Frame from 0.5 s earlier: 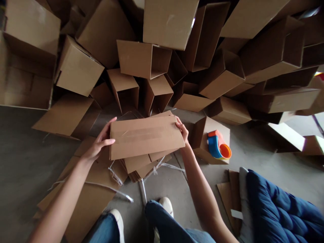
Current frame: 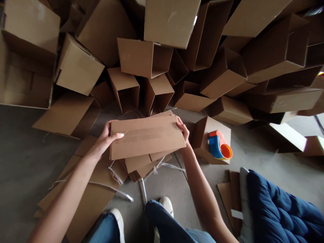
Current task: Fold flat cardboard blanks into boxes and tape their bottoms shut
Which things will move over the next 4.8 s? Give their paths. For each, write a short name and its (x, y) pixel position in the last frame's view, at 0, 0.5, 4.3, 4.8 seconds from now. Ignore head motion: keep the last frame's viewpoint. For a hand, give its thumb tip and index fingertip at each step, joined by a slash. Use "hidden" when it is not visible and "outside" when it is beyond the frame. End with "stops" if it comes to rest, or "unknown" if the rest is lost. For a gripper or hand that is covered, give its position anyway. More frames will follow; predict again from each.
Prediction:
untaped cardboard box blank: (147, 159) (147, 159) (148, 142) (151, 141)
left hand: (124, 133)/(117, 123) (128, 129)/(117, 122) (107, 140)/(110, 142) unknown
right hand: (178, 123)/(171, 118) (177, 123)/(170, 116) (161, 123)/(161, 116) (181, 139)/(183, 136)

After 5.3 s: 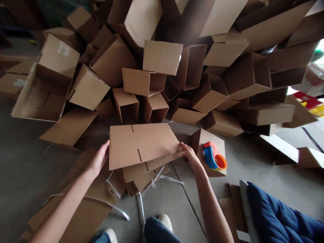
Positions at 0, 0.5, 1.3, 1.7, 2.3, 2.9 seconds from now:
untaped cardboard box blank: (145, 144) (145, 140) (132, 150) stops
left hand: (110, 141)/(114, 138) (93, 137)/(103, 144) (101, 137)/(94, 142) (99, 142)/(94, 142) (103, 144)/(96, 140) (102, 146)/(90, 142)
right hand: (181, 141)/(178, 147) (197, 132)/(191, 136) (179, 143)/(174, 143) (176, 142)/(171, 140) (176, 138)/(171, 134) (176, 145)/(172, 138)

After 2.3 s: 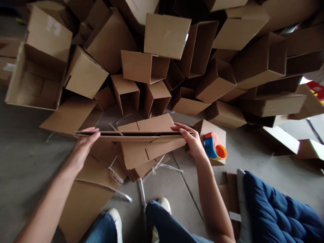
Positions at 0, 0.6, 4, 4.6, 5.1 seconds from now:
untaped cardboard box blank: (133, 137) (132, 138) hidden (146, 137) (146, 138)
left hand: (102, 132)/(96, 128) (102, 134)/(89, 130) unknown

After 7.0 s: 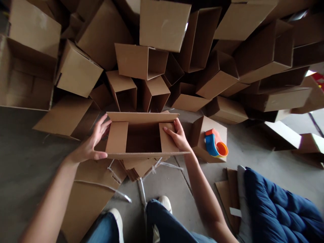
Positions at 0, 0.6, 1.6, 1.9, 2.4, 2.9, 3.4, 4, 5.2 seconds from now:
left hand: (109, 153)/(107, 114) (110, 147)/(108, 114) (109, 143)/(106, 114) (112, 137)/(107, 113) (113, 135)/(109, 114) (116, 137)/(114, 121) (117, 136)/(115, 122) (114, 135)/(118, 123) (114, 135)/(119, 124)

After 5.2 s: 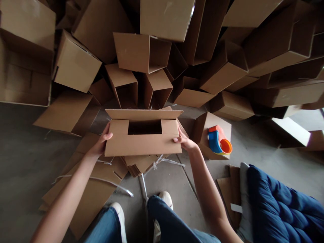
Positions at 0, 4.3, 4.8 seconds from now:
right hand: (172, 140)/(168, 119) (137, 154)/(138, 120) (136, 157)/(138, 122)

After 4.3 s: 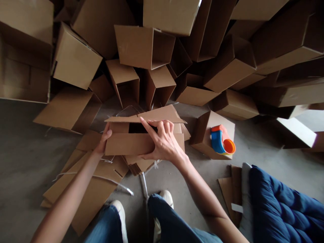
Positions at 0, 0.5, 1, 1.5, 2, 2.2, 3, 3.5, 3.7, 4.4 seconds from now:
right hand: (139, 154)/(140, 119) (138, 157)/(140, 121) (137, 155)/(138, 127) (137, 155)/(139, 129) (137, 156)/(138, 129) (137, 156)/(139, 129) (158, 118)/(158, 107) (149, 126)/(152, 117) stops

